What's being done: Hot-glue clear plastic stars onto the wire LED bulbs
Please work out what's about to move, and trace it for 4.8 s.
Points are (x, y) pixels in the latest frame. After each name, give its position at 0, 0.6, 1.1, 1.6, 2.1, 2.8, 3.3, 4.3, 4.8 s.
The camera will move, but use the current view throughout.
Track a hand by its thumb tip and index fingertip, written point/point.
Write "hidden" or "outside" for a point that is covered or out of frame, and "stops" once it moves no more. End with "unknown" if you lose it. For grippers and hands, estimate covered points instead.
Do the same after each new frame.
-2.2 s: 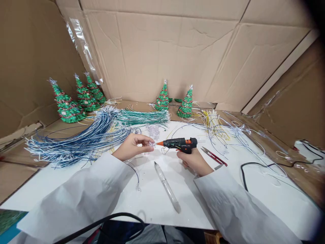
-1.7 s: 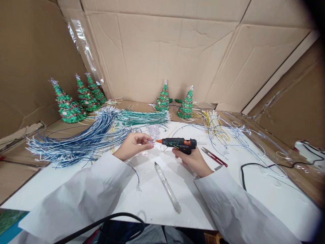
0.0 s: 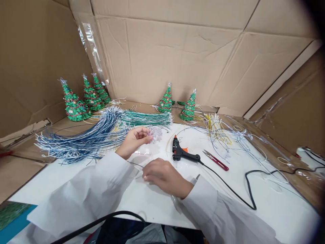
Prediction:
clear plastic star: (150, 134) (160, 147) (161, 149) (161, 152) (162, 154) (161, 152) (160, 149) (162, 152) (162, 155)
blue wire with LED bulb: (137, 165) (165, 157) (167, 151) (167, 152) (167, 153) (166, 152) (165, 154) (168, 167) (168, 169)
left hand: (155, 138)/(151, 134) (162, 155)/(160, 150) (162, 156)/(160, 151) (165, 159)/(162, 155) (166, 160)/(162, 157) (166, 157)/(162, 155) (163, 152)/(160, 152) (166, 159)/(162, 155) (165, 159)/(163, 155)
right hand: (144, 178)/(144, 181) (169, 148)/(165, 148) (167, 152)/(167, 153) (171, 149)/(173, 151) (171, 150)/(180, 153) (171, 148)/(175, 150) (169, 149)/(168, 151) (169, 150)/(169, 155) (170, 151)/(170, 155)

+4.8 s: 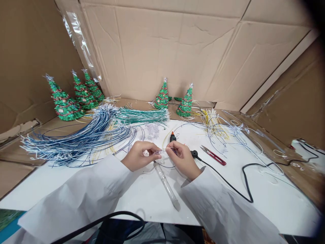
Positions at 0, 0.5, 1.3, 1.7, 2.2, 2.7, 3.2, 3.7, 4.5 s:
translucent pen-shaped tool: (167, 185) (167, 185) (167, 185) (161, 171) (167, 142) (167, 145) stops
clear plastic star: (159, 152) (161, 152) (152, 138) (154, 137) (155, 140) (156, 141) stops
blue wire with LED bulb: (166, 167) (166, 167) (148, 160) (156, 161) (156, 164) (157, 161) stops
left hand: (162, 156)/(160, 153) (159, 156)/(163, 156) (156, 141)/(153, 142) (154, 140)/(154, 139) (158, 143)/(156, 141) (159, 145)/(158, 143) stops
right hand: (167, 148)/(167, 152) (165, 149)/(166, 153) (154, 167)/(159, 165) (160, 172)/(160, 177) (170, 147)/(167, 148) (172, 146)/(166, 145) (172, 146)/(166, 146) (171, 146)/(165, 147) (170, 145)/(169, 154)

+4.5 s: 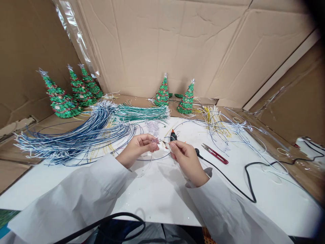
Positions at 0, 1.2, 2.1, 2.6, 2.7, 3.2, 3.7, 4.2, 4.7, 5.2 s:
translucent pen-shaped tool: (167, 145) (168, 144) (164, 146) (165, 152) (166, 149) (177, 150) (199, 144) (169, 165) (168, 165) (168, 162)
blue wire with LED bulb: (157, 159) (156, 159) (156, 160) (156, 161) (156, 161) (158, 160) (160, 159) (168, 139) stops
right hand: (170, 143)/(169, 152) (166, 147)/(165, 150) (165, 148)/(162, 155) (167, 148)/(160, 159) (168, 146)/(164, 156) (163, 148)/(164, 149) (186, 141)/(184, 147) (159, 156)/(159, 160) (160, 155)/(158, 159) (161, 155)/(160, 157)

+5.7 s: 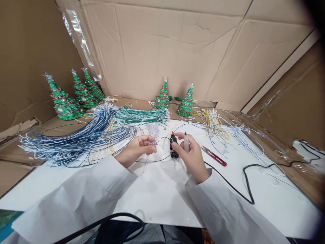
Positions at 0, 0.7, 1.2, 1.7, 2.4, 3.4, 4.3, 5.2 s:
black hot glue gun: (174, 145) (174, 145) (174, 145) (174, 145) (177, 147) (181, 135) (179, 139) (178, 140)
translucent pen-shaped tool: (186, 143) (206, 145) (249, 118) (167, 157) (165, 172) stops
blue wire with LED bulb: (162, 159) (177, 161) (220, 123) hidden hidden hidden hidden hidden
left hand: (158, 149)/(156, 143) (160, 151)/(160, 139) (156, 142)/(155, 141) (148, 133)/(146, 132) (151, 140)/(154, 138) (150, 136)/(148, 144) (153, 139)/(154, 144) unknown
right hand: (174, 143)/(175, 136) (198, 129)/(196, 132) (239, 110)/(242, 112) (166, 155)/(162, 154) (183, 155)/(180, 147) (185, 137)/(179, 148) (183, 138)/(180, 152) (183, 138)/(182, 152)

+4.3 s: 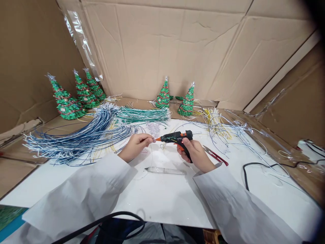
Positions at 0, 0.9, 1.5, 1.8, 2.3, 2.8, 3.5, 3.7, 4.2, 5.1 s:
clear plastic star: (154, 140) (154, 141) (154, 141) (154, 142) (153, 140) (152, 139) (135, 125) (132, 125) (134, 129) (167, 168)
right hand: (183, 137)/(180, 151) (183, 137)/(182, 152) (182, 137)/(181, 152) (183, 137)/(184, 152) (180, 139)/(177, 153) (177, 144)/(176, 155) (180, 149)/(180, 144) (181, 148)/(179, 141) (182, 143)/(178, 141) (172, 141)/(153, 144)

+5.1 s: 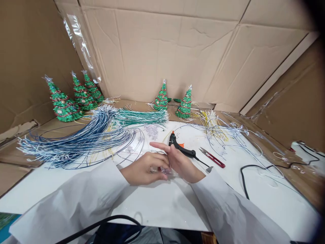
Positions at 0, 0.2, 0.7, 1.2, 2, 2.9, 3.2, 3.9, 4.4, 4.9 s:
clear plastic star: (166, 171) (167, 174) (157, 151) (158, 150) (161, 153) (162, 157) (162, 157) (164, 154) (162, 157) (162, 155)
blue wire with LED bulb: (129, 160) (130, 159) (162, 168) (165, 175) stops
left hand: (172, 179)/(172, 178) (172, 183)/(173, 182) (161, 154)/(164, 154) (161, 155)/(157, 151) (162, 156)/(162, 153) (165, 161)/(164, 158) (166, 162)/(164, 159) (166, 157)/(166, 155) (164, 161)/(165, 156) (163, 156)/(158, 165)
right hand: (170, 143)/(151, 147) (161, 151)/(151, 151) (171, 145)/(166, 147) (170, 148)/(171, 152) (169, 151)/(169, 153) (170, 154)/(170, 159) (170, 155)/(170, 159) (171, 152)/(172, 157) (170, 150)/(172, 156) (168, 154)/(170, 159)

